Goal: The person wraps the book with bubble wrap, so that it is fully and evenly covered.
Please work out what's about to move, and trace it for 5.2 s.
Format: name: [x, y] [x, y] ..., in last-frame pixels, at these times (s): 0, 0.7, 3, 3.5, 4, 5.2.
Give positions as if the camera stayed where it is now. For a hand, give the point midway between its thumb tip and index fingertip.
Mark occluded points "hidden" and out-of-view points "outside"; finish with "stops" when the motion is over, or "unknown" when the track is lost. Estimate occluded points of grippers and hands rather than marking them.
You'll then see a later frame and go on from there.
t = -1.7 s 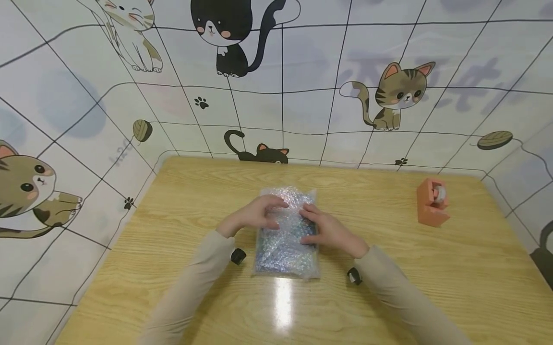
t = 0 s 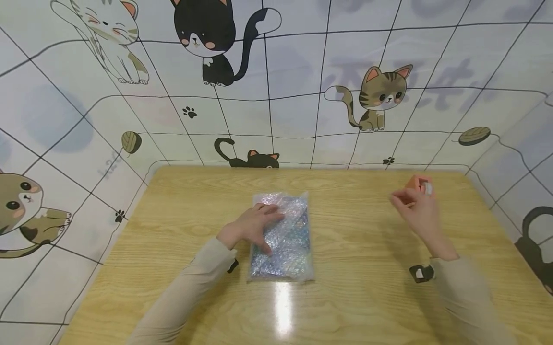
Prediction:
piece of clear tape: hidden [430, 197] hidden hidden [434, 208] [435, 214]
right hand: [395, 197] [438, 200] unknown

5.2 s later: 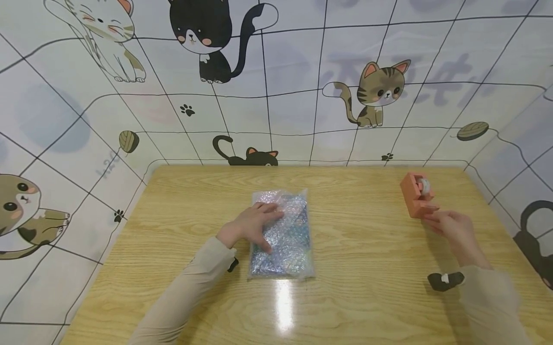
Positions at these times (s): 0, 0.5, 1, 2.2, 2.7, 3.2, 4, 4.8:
right hand: [434, 215] [433, 215] [435, 214] [421, 215] [423, 215] unknown

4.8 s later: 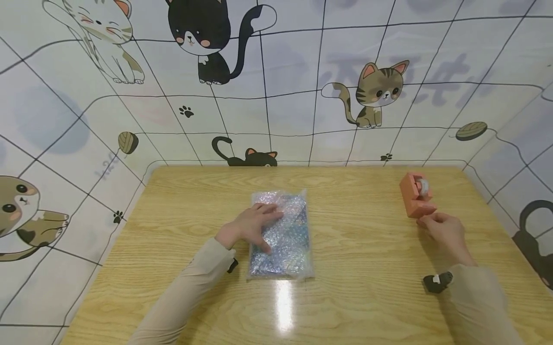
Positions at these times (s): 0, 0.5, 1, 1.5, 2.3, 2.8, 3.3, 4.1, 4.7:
piece of clear tape: [425, 216] [425, 216] [417, 218] [376, 211] [305, 209] [286, 214] [282, 218] [283, 224] [289, 227]
right hand: [426, 221] [426, 224] [423, 223] [381, 212] [311, 212] [292, 219] [289, 228] [290, 234] [301, 241]

